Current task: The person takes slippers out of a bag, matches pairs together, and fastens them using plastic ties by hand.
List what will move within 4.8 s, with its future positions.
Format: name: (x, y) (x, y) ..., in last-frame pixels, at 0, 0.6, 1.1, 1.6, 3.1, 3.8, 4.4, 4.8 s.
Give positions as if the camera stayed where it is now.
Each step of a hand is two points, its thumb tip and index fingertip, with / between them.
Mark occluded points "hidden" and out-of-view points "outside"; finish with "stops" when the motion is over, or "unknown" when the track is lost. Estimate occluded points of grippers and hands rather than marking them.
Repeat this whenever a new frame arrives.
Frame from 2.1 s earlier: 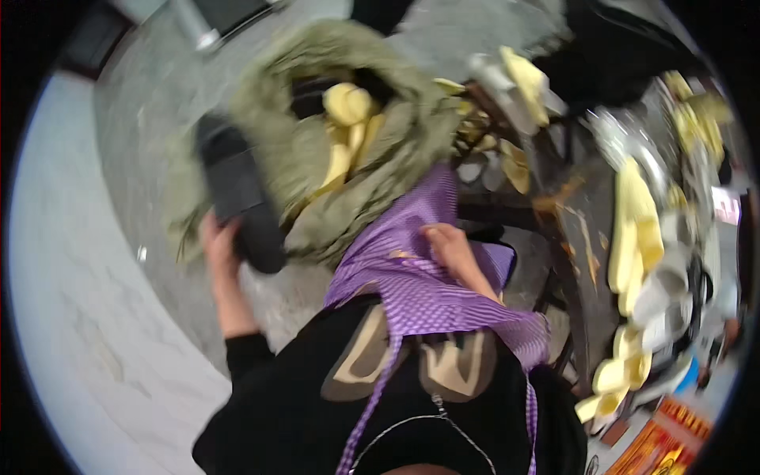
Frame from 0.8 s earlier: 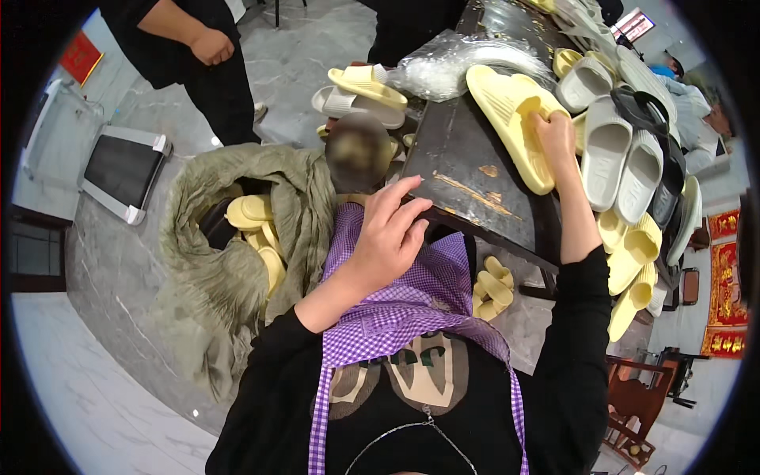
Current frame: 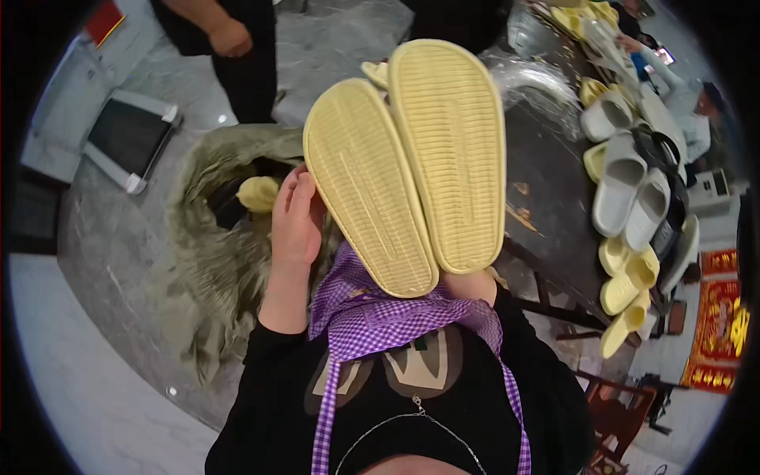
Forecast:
yellow slipper: hidden hidden hidden hidden (389, 184) (393, 189) (382, 197) (368, 189)
yellow slipper: (369, 188) (329, 212) (330, 213) hidden (338, 209) (340, 216) (345, 227) (304, 203)
yellow slipper: (375, 74) (375, 74) (375, 74) (375, 74) (255, 179) (251, 200) (295, 181) (282, 178)
left hand: (306, 173)/(317, 159) (274, 199)/(280, 187) (275, 201)/(280, 189) (273, 181)/(276, 174) (253, 158)/(277, 140) (245, 182)/(268, 159) (259, 196)/(270, 178) (243, 194)/(259, 169)

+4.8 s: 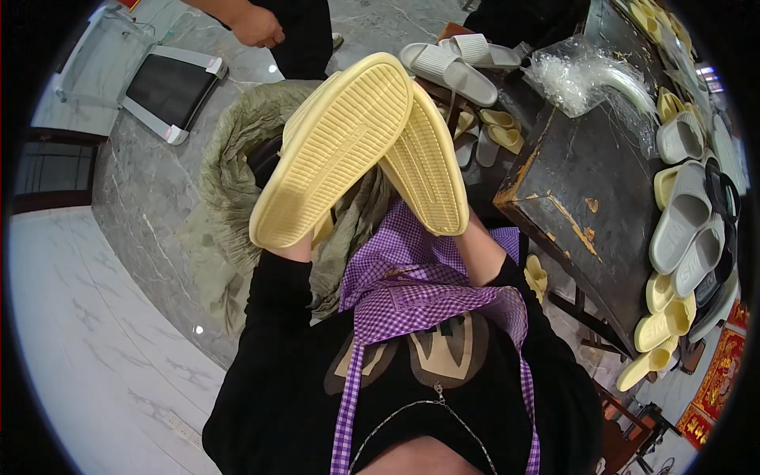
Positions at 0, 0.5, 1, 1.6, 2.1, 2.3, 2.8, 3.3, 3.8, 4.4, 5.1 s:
yellow slipper: (427, 164) (429, 116) (412, 143) (404, 175) (422, 163) hidden hidden hidden hidden hidden hidden
yellow slipper: (353, 172) (282, 125) (307, 141) (320, 142) (365, 145) (381, 146) (413, 126) (391, 142) (402, 142) (453, 168) (444, 175)
yellow slipper: (332, 150) (289, 204) (344, 211) (337, 212) (360, 232) (344, 228) (328, 192) (323, 174) (349, 163) (429, 147) (419, 154)
left hand: (286, 164)/(307, 133) (275, 179)/(271, 157) (325, 208)/(326, 194) (326, 205)/(332, 190) (358, 226)/(363, 216) (359, 218)/(369, 207) (310, 192)/(308, 167) (307, 185)/(293, 153) (342, 168)/(336, 141) (406, 147)/(392, 133) (317, 138)/(293, 153)
right hand: (436, 164)/(415, 159) (426, 132)/(430, 136) (412, 155)/(422, 159) (405, 189)/(406, 184) (401, 181)/(397, 182) (406, 188)/(408, 195) (431, 177)/(435, 185) (421, 190)/(417, 188) (423, 182)/(425, 192) (442, 182)/(434, 192) (407, 234)/(403, 242)

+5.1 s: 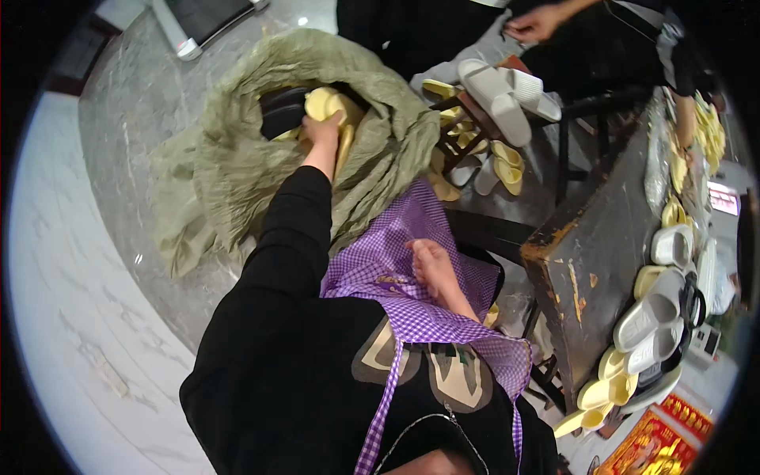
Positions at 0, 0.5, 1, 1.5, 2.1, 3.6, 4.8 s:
yellow slipper: (325, 106) (305, 98) (539, 247) (598, 255) (606, 225) (598, 293) (625, 310)
yellow slipper: (347, 114) (332, 109) (606, 185) (628, 267) (623, 264) (584, 343) (598, 315)
left hand: (342, 112)/(308, 117) (302, 103)/(285, 96) (516, 256)/(547, 255) (579, 264)/(596, 227) (585, 187)/(594, 166) (658, 261)/(654, 278) (639, 189)/(634, 178)
right hand: (416, 243)/(408, 249) (466, 277)/(450, 281) (620, 250)/(594, 257) (633, 291)/(618, 302) (634, 303)/(624, 313) (659, 331)/(657, 305) (634, 290)/(629, 291)

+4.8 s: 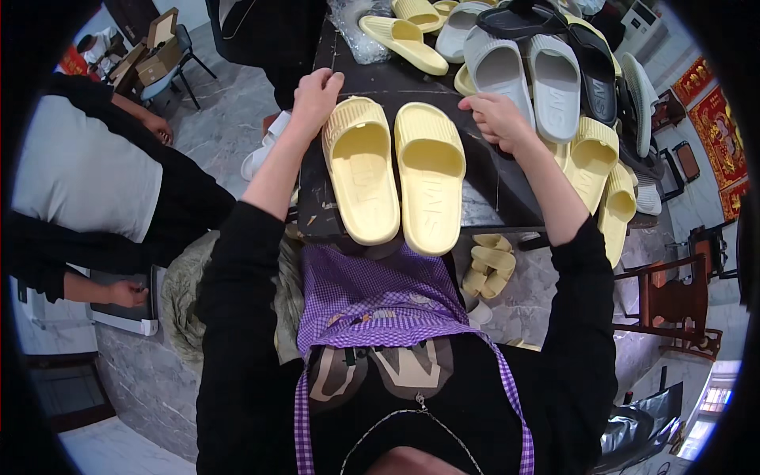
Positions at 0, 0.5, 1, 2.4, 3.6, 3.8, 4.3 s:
thin clear plastic tie: hidden (438, 141) (423, 208) hidden (424, 96) (414, 107) (372, 161)
left hand: (343, 76)/(339, 76) (431, 122)/(439, 124) (410, 147)/(416, 152) (435, 150)/(440, 145) (355, 132)/(359, 114) (350, 131)/(354, 117) (368, 158)/(375, 156)
right hand: (465, 104)/(463, 112) (450, 152)/(439, 162) (449, 247)/(433, 257) (418, 107)/(422, 115) (428, 107)/(427, 112) (429, 107)/(428, 113) (429, 97)/(428, 103)

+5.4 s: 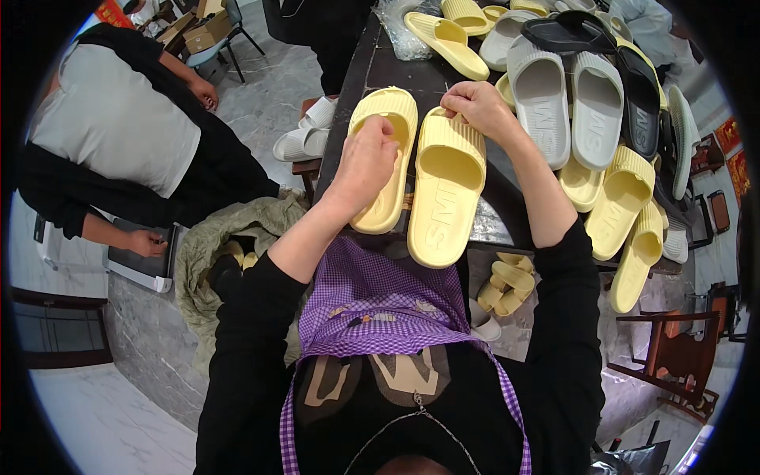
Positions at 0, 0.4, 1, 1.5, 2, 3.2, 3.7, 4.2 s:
yellow slipper: (446, 188) (443, 187) (443, 187) (443, 187) (427, 179) (437, 173) stops
thin clear plastic tie: (442, 109) (423, 79) (410, 99) (409, 100) (426, 92) (436, 92) stops
left hand: (390, 140)/(388, 138) (395, 143)/(397, 133) (396, 147)/(395, 140) (397, 139)/(401, 135) (417, 97)/(417, 92) (430, 94)/(425, 92) stops
right hand: (447, 101)/(446, 105) (423, 88)/(420, 93) (411, 104)/(409, 109) (414, 103)/(411, 106) (428, 89)/(424, 90) (445, 93)/(448, 94) stops

